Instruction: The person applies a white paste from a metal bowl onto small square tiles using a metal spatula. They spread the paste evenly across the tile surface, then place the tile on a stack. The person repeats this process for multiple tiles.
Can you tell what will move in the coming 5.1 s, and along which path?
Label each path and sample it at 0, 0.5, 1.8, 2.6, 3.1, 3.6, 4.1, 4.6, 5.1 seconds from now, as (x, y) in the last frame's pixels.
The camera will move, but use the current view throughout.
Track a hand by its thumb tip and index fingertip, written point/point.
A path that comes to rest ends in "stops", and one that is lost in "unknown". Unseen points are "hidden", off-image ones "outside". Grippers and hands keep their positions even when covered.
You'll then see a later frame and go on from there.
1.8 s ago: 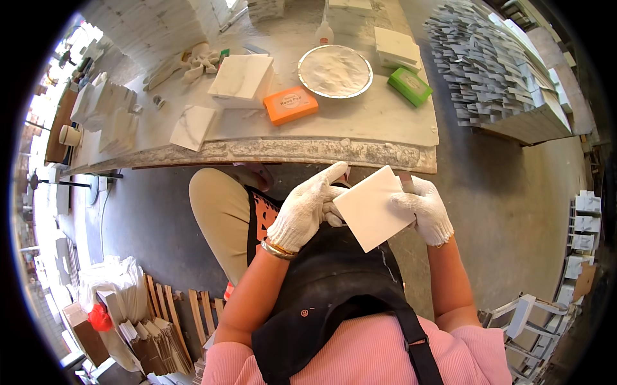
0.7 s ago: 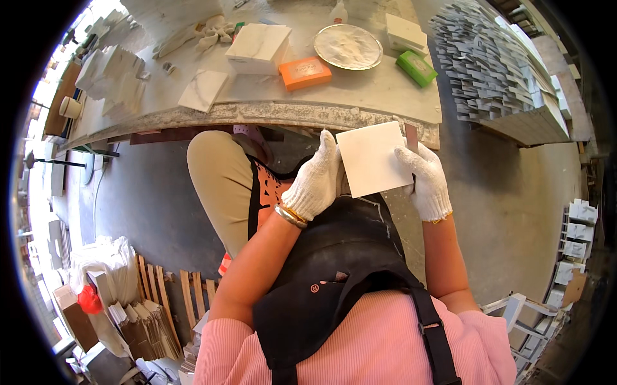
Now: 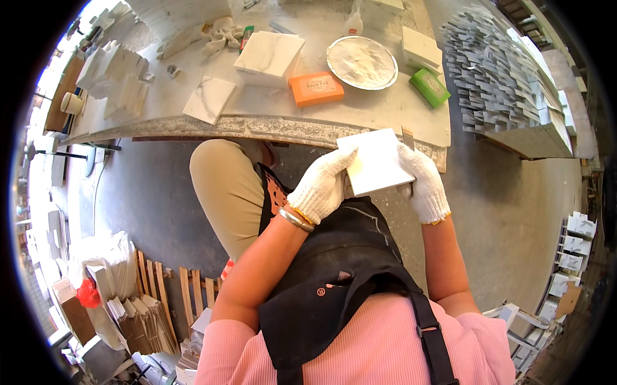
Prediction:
white square marble tile: (375, 162) (375, 157) (339, 134) (345, 171) (343, 168) (345, 156) (348, 126) (338, 112) (350, 119)
flat metal spatula blade: (409, 141) (403, 124) (396, 144) (389, 141) (389, 141) (387, 127) (412, 92) (410, 99) (417, 110)
left hand: (353, 145)/(369, 144) (333, 128)/(356, 139) (328, 146)/(336, 137) (329, 175)/(334, 155) (331, 171)/(332, 155) (334, 155)/(337, 142) (339, 123)/(341, 114) (331, 112)/(332, 101) (344, 117)/(345, 106)
right hand: (402, 147)/(393, 157) (396, 137)/(385, 143) (382, 149)/(370, 139) (371, 150)/(365, 155) (371, 148)/(363, 152) (372, 132)/(366, 136) (420, 96)/(407, 104) (417, 105)/(410, 104) (431, 118)/(425, 112)

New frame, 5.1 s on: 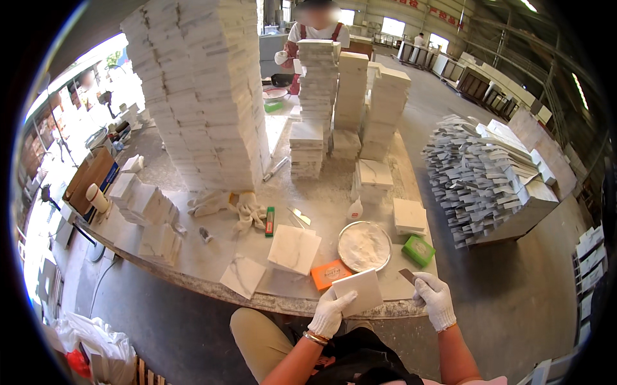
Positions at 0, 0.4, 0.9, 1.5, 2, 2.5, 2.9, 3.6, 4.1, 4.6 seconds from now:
flat metal spatula blade: (409, 277) (411, 269) (393, 251) (382, 251) stops
right hand: (420, 282)/(415, 276) (424, 277)/(421, 272) (409, 255)/(405, 252) (392, 251)/(389, 249) (402, 249)/(396, 249) (401, 252)/(397, 249) (400, 252)/(396, 248) (397, 250)/(394, 245) (395, 248)/(390, 247) (399, 252)/(395, 248)

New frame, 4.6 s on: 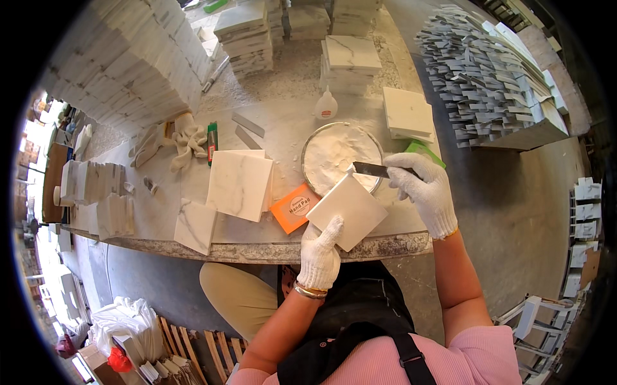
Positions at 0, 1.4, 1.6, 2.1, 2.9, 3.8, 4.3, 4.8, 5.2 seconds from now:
flat metal spatula blade: (372, 169) (375, 159) stops
small white glue bottle with red label: (326, 106) (326, 106) (326, 106) (324, 107) (387, 183) (385, 184) (385, 183) (384, 174) (347, 101)
right hand: (395, 172)/(389, 165) (382, 157)/(379, 150) (375, 137)/(378, 125) (331, 109)/(332, 104) (391, 194)/(388, 181) (388, 194)/(386, 182) (389, 193)/(386, 179) (390, 184)/(386, 168) (352, 109)/(352, 96)

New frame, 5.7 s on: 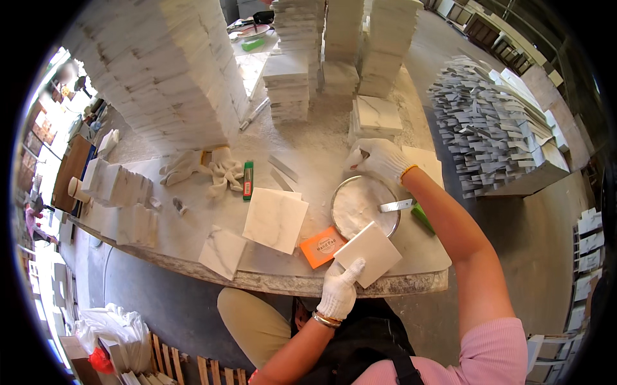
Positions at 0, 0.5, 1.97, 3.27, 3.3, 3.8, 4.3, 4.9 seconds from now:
flat metal spatula blade: (396, 205) (392, 205) (393, 218) (398, 221) (398, 219) (397, 206) stops
small white glue bottle with red label: (354, 160) (354, 159) (354, 159) (354, 159) (354, 159) (354, 159) (351, 160) (397, 162)
right hand: (358, 166)/(358, 156) (397, 204)/(398, 199) (412, 220)/(406, 212) (418, 222)/(412, 217) (419, 220)/(413, 215) (387, 187)/(388, 176) (354, 171)/(349, 161) (393, 171)/(395, 166)

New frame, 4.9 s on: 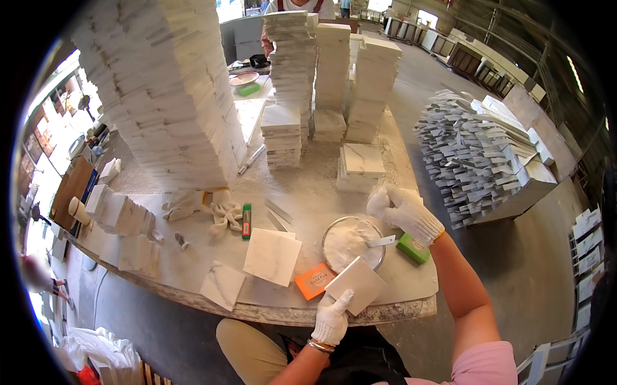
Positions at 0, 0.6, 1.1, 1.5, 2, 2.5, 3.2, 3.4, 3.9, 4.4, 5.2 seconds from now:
white square marble tile: (356, 286) (351, 286) (354, 286) (354, 285) (354, 285) (354, 285) (354, 285) (354, 285) (356, 286) (357, 286) (343, 281)
small white glue bottle with red label: (378, 203) (396, 255) (392, 259) (386, 260) (385, 260) (385, 261) (387, 260) (388, 241) (345, 199) stops
left hand: (348, 291)/(346, 278) (345, 291)/(344, 277) (348, 291)/(346, 277) (349, 291)/(347, 277) (349, 290)/(347, 278) (349, 290)/(347, 278) (349, 291)/(347, 278) (349, 290)/(347, 277) (349, 292)/(346, 279) (349, 292)/(347, 278) (338, 278)/(337, 268)
right hand: (376, 211)/(379, 207) (397, 267)/(394, 254) (393, 269)/(391, 256) (388, 270)/(385, 256) (387, 271)/(385, 257) (387, 271)/(387, 258) (388, 269)/(384, 253) (390, 251)/(388, 234) (349, 208)/(348, 200) (377, 209)/(377, 205) (392, 240)/(385, 238)

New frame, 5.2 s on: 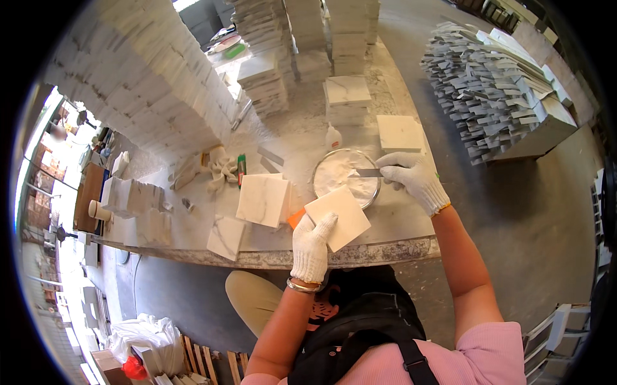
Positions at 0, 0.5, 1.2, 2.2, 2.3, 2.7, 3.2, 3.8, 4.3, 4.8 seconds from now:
white square marble tile: (337, 218) (326, 201) (395, 226) (413, 218) stops
flat metal spatula blade: (369, 172) (383, 172) (451, 221) (441, 217) (439, 217) (440, 221) (424, 225) (433, 222) (436, 218) (432, 251)
left hand: (331, 214)/(332, 205) (329, 199)/(321, 186) (396, 216)/(393, 211) (410, 240)/(412, 205) (407, 245)/(410, 207) (404, 244)/(408, 206) (405, 243)/(409, 205) stops
right hand: (386, 170)/(380, 169) (396, 179)/(394, 169) (455, 230)/(456, 223) (446, 227)/(443, 219) (444, 226)/(440, 218) (442, 236)/(441, 223) (427, 240)/(425, 230) (438, 234)/(436, 224) (436, 234)/(434, 223) (435, 266)/(434, 250)

